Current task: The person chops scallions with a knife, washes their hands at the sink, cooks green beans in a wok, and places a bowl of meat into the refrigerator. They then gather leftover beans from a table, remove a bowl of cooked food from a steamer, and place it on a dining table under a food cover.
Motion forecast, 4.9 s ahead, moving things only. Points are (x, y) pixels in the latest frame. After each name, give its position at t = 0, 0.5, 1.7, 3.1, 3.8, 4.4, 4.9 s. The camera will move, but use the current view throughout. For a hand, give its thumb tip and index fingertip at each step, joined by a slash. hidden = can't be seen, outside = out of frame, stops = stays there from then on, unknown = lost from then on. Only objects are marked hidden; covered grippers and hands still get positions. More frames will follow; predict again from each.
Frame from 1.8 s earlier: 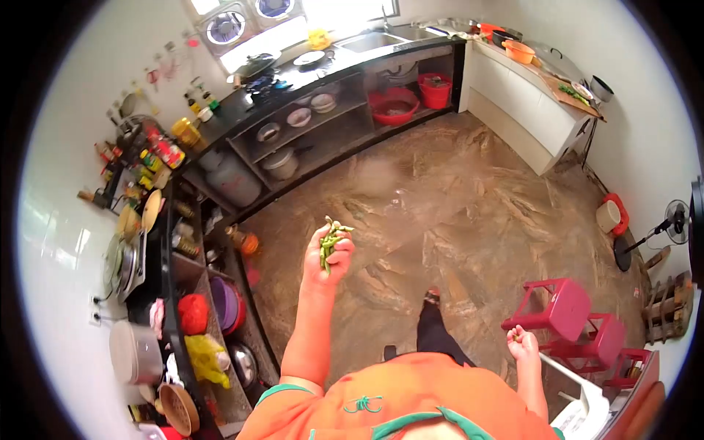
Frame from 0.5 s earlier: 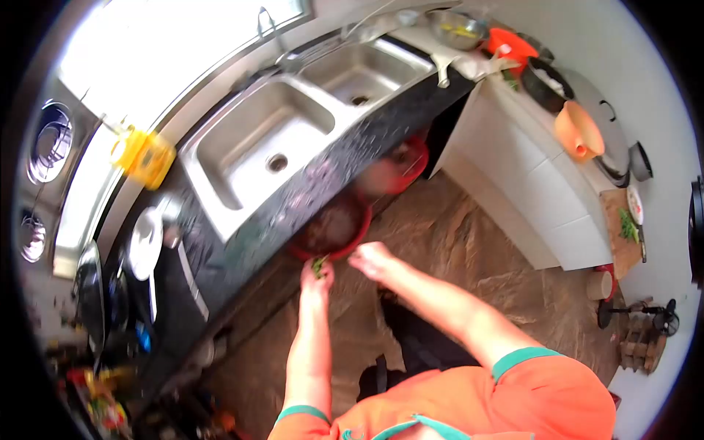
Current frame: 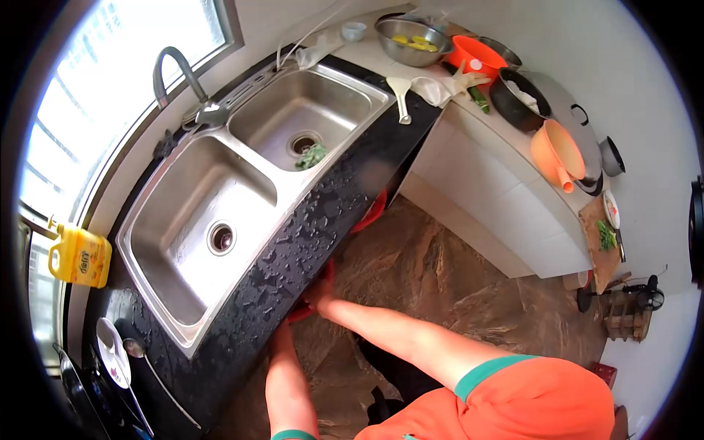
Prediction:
left hand: (263, 306)/(268, 302) (312, 369)/(299, 362) outside unknown
right hand: (301, 287)/(300, 289) (379, 318)/(385, 324) outside unknown

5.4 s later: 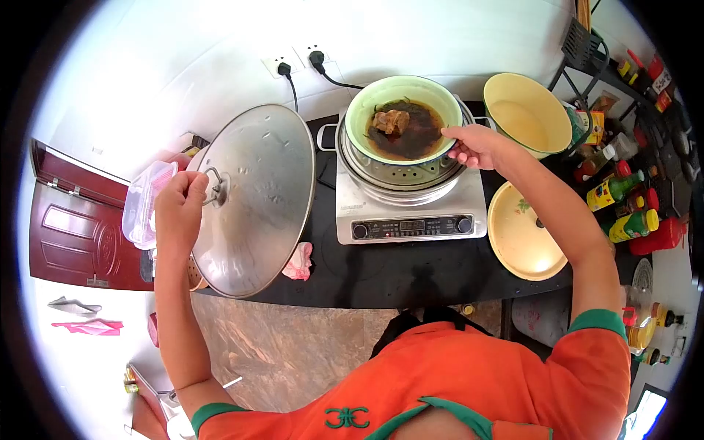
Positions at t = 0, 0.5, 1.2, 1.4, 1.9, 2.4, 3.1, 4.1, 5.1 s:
glass steamer lid: (249, 200) (256, 194) (395, 133) (410, 135) (409, 136) (314, 190) (222, 358) (233, 319) (237, 329)
pale green bowl of meat soup: (404, 120) (413, 120) (553, 175) (568, 205) (566, 234) (483, 285) (337, 294) (326, 287) (326, 287)
perforated metal steamer tray: (404, 165) (404, 165) (404, 165) (404, 165) (404, 165) (404, 165) (404, 165) (401, 138) (401, 137)
left hand: (203, 176)/(201, 184) (215, 171)/(214, 176) (386, 100)/(377, 103) (405, 103)/(396, 106) (403, 106)/(395, 110) (281, 151)/(273, 147) (195, 366)/(197, 369) (201, 328)/(203, 332) (206, 337)/(209, 342)
right hand: (444, 133)/(449, 148) (459, 136)/(458, 144) (598, 219)/(594, 236) (604, 254)/(597, 270) (596, 285)/(588, 299) (527, 317)/(520, 332) (374, 312)/(373, 320) (409, 133)/(410, 134) (409, 138)/(412, 135)

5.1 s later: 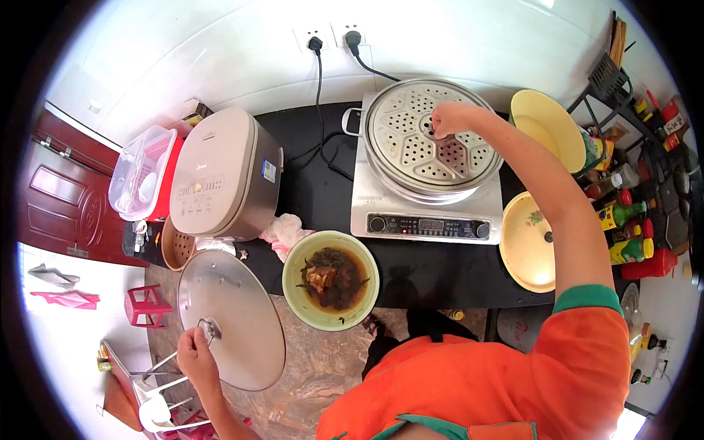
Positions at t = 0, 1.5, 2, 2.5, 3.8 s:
glass steamer lid: (231, 320) (445, 135) (450, 133) (446, 138) (415, 161)
pale green bowl of meat soup: (331, 280) (331, 280) (331, 280) (331, 280) (259, 379)
perforated metal steamer tray: (431, 134) (560, 268) (555, 264) (542, 266) (361, 322)
left hand: (197, 329)/(200, 335) (437, 104)/(426, 106) (448, 106)/(436, 108) (428, 121)/(416, 115) (272, 411)/(272, 401)
right hand: (441, 136)/(444, 134) (567, 278)/(570, 275) (562, 274)/(564, 271) (552, 275)/(555, 272) (368, 328)/(371, 325)

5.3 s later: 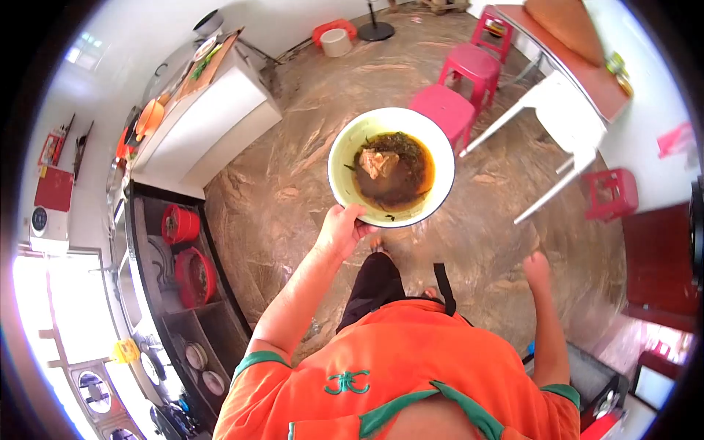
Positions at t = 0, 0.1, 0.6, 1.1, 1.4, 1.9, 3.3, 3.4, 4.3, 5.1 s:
pale green bowl of meat soup: (391, 167) (368, 130) (329, 29) outside outside outside outside outside (557, 18) hidden
conical woven food cover: (567, 26) (567, 26) (567, 26) (567, 26) (567, 26) (567, 26) (599, 44) (603, 46) (576, 37) (566, 26)
left hand: (358, 200)/(367, 199) (343, 166)/(352, 167) (310, 48)/(316, 51) outside outside outside outside outside (549, 13)/(549, 15) outside
right hand: (530, 256)/(532, 260) (506, 206)/(509, 210) (453, 177)/(459, 181) (418, 32)/(424, 36) (433, 1)/(437, 3) outside/(523, 1) unknown

